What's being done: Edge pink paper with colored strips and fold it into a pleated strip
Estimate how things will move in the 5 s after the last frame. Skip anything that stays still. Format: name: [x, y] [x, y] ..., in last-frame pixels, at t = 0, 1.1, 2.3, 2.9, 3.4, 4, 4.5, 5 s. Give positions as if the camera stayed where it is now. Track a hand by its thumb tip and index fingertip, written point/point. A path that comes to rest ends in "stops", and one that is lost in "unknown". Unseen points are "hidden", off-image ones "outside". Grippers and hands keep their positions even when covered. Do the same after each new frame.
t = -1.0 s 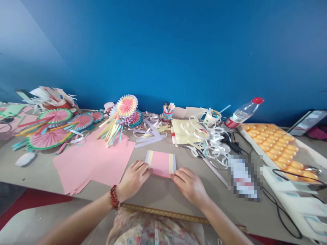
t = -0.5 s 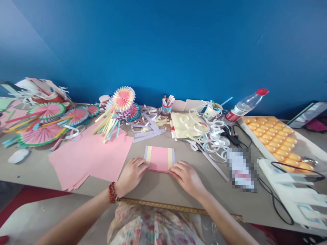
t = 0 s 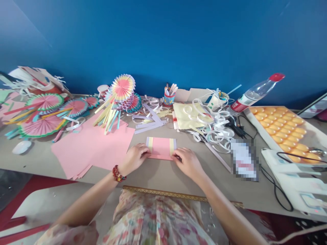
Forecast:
left hand: [151, 153]/[150, 156] [150, 153]/[149, 157] [150, 153]/[149, 158] [150, 153]/[149, 158] [150, 153]/[149, 157] [150, 153]/[149, 157] [147, 156]/[158, 154] [150, 161]/[163, 160]
right hand: [174, 156]/[174, 159] [172, 155]/[175, 157] [174, 156]/[176, 160] [174, 157]/[176, 160] [173, 157]/[177, 160] [173, 158]/[177, 160] [175, 158]/[171, 158] [172, 162]/[165, 160]

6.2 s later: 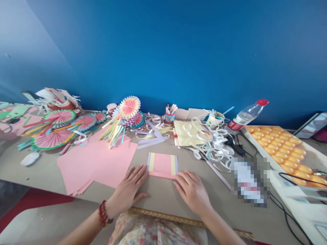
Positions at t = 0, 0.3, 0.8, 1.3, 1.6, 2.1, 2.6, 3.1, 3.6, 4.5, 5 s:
pink paper with yellow and lilac edging: [162, 165] [162, 165] [166, 160] [166, 164] [160, 167] [162, 167] stops
left hand: [146, 194]/[150, 172] [144, 181]/[146, 170] [159, 174]/[163, 174] [156, 170]/[161, 166] [153, 174]/[155, 172] [153, 177]/[153, 179] [152, 176]/[152, 179] [153, 171]/[152, 174] [153, 168]/[151, 171] stops
right hand: [177, 181]/[173, 178] [172, 178]/[168, 178] [164, 183]/[161, 178] [175, 172]/[169, 168] [176, 178]/[172, 177] [173, 181]/[172, 183] [174, 180]/[173, 183] [171, 174]/[172, 179] [172, 172]/[172, 175] stops

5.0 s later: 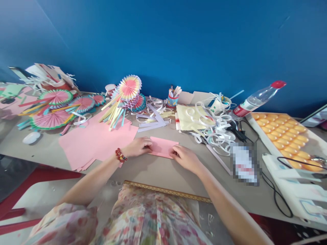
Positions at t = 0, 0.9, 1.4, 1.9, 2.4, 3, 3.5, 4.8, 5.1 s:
left hand: [154, 151]/[150, 152] [154, 150]/[150, 152] [153, 150]/[149, 152] [154, 150]/[149, 152] [153, 150]/[149, 153] [153, 150]/[149, 153] [149, 150]/[159, 151] [141, 159]/[151, 151] [141, 156]/[150, 151]
right hand: [172, 154]/[171, 154] [173, 154]/[172, 155] [175, 155]/[173, 156] [175, 155]/[173, 155] [175, 155]/[173, 156] [174, 154]/[173, 156] [174, 157]/[168, 155] [186, 166]/[175, 158] [177, 159]/[174, 157]

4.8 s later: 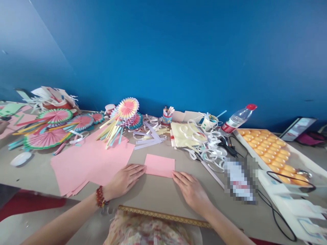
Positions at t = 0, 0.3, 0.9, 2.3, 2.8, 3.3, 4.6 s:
pink paper with yellow and lilac edging: [159, 166] [159, 166] [154, 169] [159, 173] [159, 173] [159, 172] [161, 181]
left hand: [138, 179]/[148, 170] [137, 176]/[147, 170] [148, 179]/[155, 177] [149, 178]/[149, 180] [147, 178]/[148, 178] [148, 178]/[148, 178] [148, 180]/[150, 182]
right hand: [183, 185]/[171, 177] [174, 178]/[171, 176] [168, 180]/[168, 182] [174, 186]/[173, 187] [173, 185]/[173, 187] [173, 184]/[172, 187] [179, 189]/[178, 192]

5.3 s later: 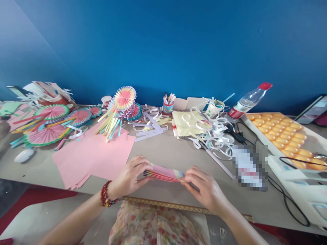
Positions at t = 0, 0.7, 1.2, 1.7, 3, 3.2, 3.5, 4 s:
pink paper with yellow and lilac edging: [162, 174] [168, 177] [167, 179] [171, 183] [170, 178] [170, 177] [170, 177] [170, 175]
left hand: [151, 174]/[153, 171] [164, 174]/[165, 177] [169, 180]/[168, 178] [172, 182]/[172, 186] [161, 174]/[159, 174] [160, 174]/[159, 174] [159, 173]/[160, 175] [156, 171]/[160, 170]
right hand: [185, 181]/[183, 184] [182, 182]/[182, 182] [182, 183]/[183, 188] [181, 184]/[184, 190] [193, 182]/[193, 187] [193, 181]/[193, 186] stops

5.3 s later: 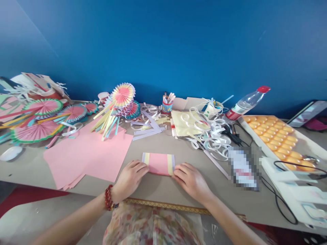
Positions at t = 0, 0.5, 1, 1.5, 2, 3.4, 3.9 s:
left hand: [144, 171]/[150, 171] [146, 164]/[147, 168] [146, 162]/[146, 166] stops
right hand: [175, 175]/[175, 178] [174, 168]/[177, 172] [173, 167]/[176, 170] stops

